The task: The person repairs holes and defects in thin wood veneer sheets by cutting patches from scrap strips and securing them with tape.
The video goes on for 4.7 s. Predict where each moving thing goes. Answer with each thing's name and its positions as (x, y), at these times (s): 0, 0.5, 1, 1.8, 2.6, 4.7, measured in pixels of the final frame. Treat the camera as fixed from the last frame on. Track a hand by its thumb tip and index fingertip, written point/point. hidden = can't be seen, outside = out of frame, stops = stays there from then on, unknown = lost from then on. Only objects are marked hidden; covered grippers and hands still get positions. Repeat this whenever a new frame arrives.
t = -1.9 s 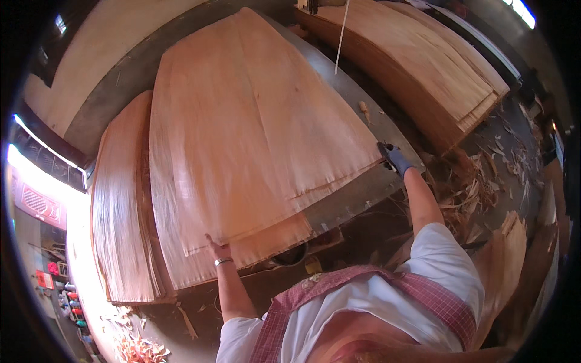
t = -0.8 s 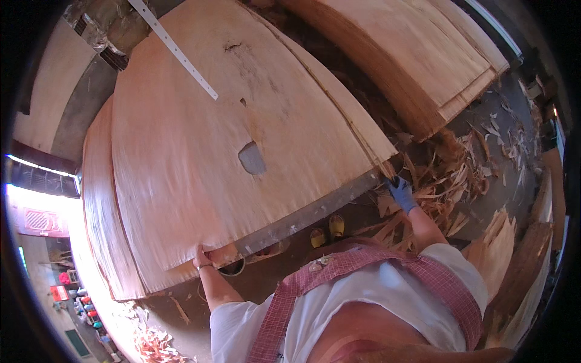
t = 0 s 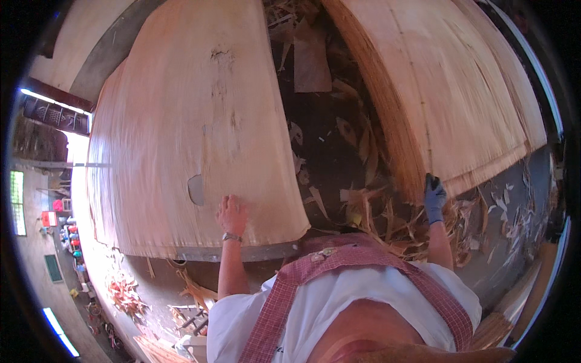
large veneer sheet: (454, 95) (409, 21) stops
small utility knife: (429, 181) (398, 110) (348, 80) hidden (317, 19) outside
long scrap veneer strip: (311, 59) (311, 59) (311, 59) (317, 74) (301, 31) (172, 78)
left hand: (244, 205)/(232, 195) (241, 193)/(232, 190) (240, 55)/(222, 51) unknown
right hand: (428, 180)/(432, 180) (396, 110)/(399, 109) (347, 84)/(346, 79) (331, 81)/(335, 79) (312, 24)/(315, 25) (212, 1)/outside

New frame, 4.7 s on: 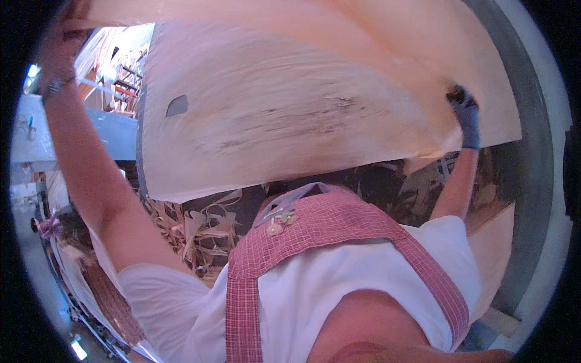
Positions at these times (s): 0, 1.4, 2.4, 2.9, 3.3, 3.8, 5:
small utility knife: (453, 95) (287, 93) (175, 108) (172, 117) (217, 120) (244, 82) (282, 113)
long scrap veneer strip: (336, 36) (225, 78) (202, 82) (199, 85) (211, 84) (213, 88) (273, 82)
right hand: (448, 95)/(453, 87) (291, 96)/(280, 83) (181, 112)/(183, 107) (177, 121)/(178, 115) (223, 121)/(225, 115) (244, 84)/(245, 82) (283, 114)/(286, 108)

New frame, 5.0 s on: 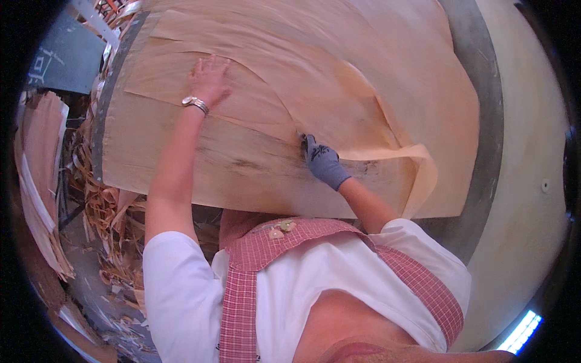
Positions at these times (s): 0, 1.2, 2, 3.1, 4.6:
small utility knife: (304, 142) (402, 51) (389, 200) (432, 187) (453, 165)
long scrap veneer strip: (313, 104) (329, 50) (418, 115) (425, 164) (440, 161)
leaf-shaped veneer patch: (231, 95) (244, 90) (235, 93) (250, 99) (250, 99)
left hand: (226, 89)/(227, 60) (229, 97)/(220, 50) (235, 88)/(216, 62) (398, 192)/(394, 190) (400, 203)/(393, 202)
right hand: (307, 145)/(310, 138) (402, 57)/(406, 61) (387, 197)/(395, 193) (424, 187)/(425, 184) (451, 169)/(456, 166)

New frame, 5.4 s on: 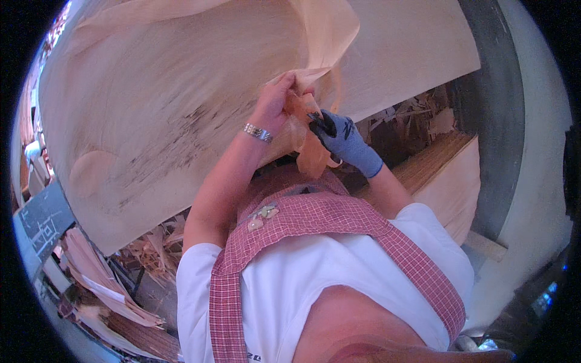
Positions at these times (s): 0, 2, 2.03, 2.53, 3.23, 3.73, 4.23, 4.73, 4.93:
small utility knife: (317, 121) (291, 44) (255, 68) (176, 96) (192, 94) (226, 128) (203, 102) (171, 134) (206, 134)
long scrap veneer strip: (322, 32) (243, 2) stops
short tapered veneer piece: hidden (167, 119) (166, 118) (159, 125) (155, 93) (190, 125) (189, 127) (200, 120) (198, 118)
left hand: (286, 69)/(301, 75) (144, 117)/(155, 101) (144, 117)/(154, 101) (123, 129)/(135, 110) (123, 108)/(130, 110) (160, 143)/(158, 144) (178, 133)/(160, 131) (163, 139)/(151, 134) (171, 133)/(150, 136)
right hand: (315, 131)/(317, 118) (297, 60)/(290, 42) (257, 83)/(252, 63) (179, 122)/(187, 105) (199, 76)/(190, 75) (236, 123)/(232, 116) (210, 109)/(211, 103) (184, 136)/(179, 127) (218, 135)/(212, 128)

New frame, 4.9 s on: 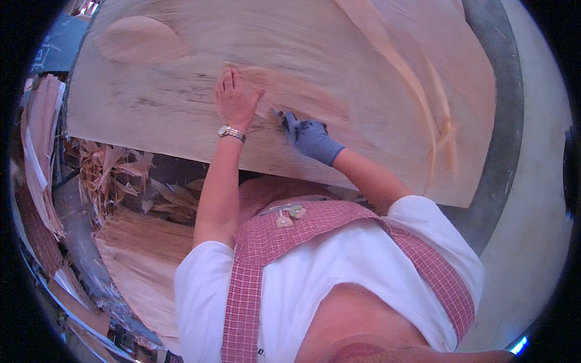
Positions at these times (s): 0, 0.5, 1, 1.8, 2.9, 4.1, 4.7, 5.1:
small utility knife: (281, 117) (325, 103) (307, 91) (328, 104) (333, 83) hidden hidden (71, 46)
short tapered veneer piece: (290, 100) (289, 104) (289, 107) (286, 106) (100, 196) hidden hidden hidden
small veneer patch: hidden hidden hidden hidden (291, 83) (273, 90) stops
white perforated tape strip: hidden hidden hidden hidden hidden hidden (36, 143) (67, 44)
left hand: (255, 87)/(235, 70) (263, 92)/(234, 67) (264, 92)/(244, 67) (284, 103)/(282, 84) (104, 179)/(104, 181) unknown
right hand: (292, 128)/(289, 116) (330, 108)/(326, 103) (311, 95)/(309, 89) (331, 114)/(335, 112) (330, 86)/(332, 90) unknown

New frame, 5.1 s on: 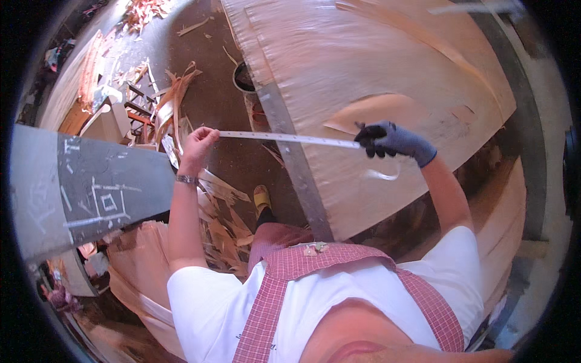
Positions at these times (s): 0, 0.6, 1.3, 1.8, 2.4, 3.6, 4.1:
small utility knife: (362, 128) (374, 55) (253, 93) hidden hidden (402, 147) (407, 140)
white perforated tape strip: (290, 138) (294, 69) (303, 87) (207, 67) (245, 93) (358, 176) (369, 170)
left hand: (221, 133)/(221, 135) (231, 70)/(229, 74) (247, 78)/(245, 78) (146, 48)/(143, 51) (249, 77)/(244, 74) (335, 140)/(347, 127) (384, 146)/(390, 136)
right hand: (367, 145)/(364, 147) (369, 67)/(369, 63) (251, 90)/(256, 92) (251, 91)/(260, 100) (249, 102)/(246, 102) (394, 148)/(391, 151) (403, 144)/(404, 144)

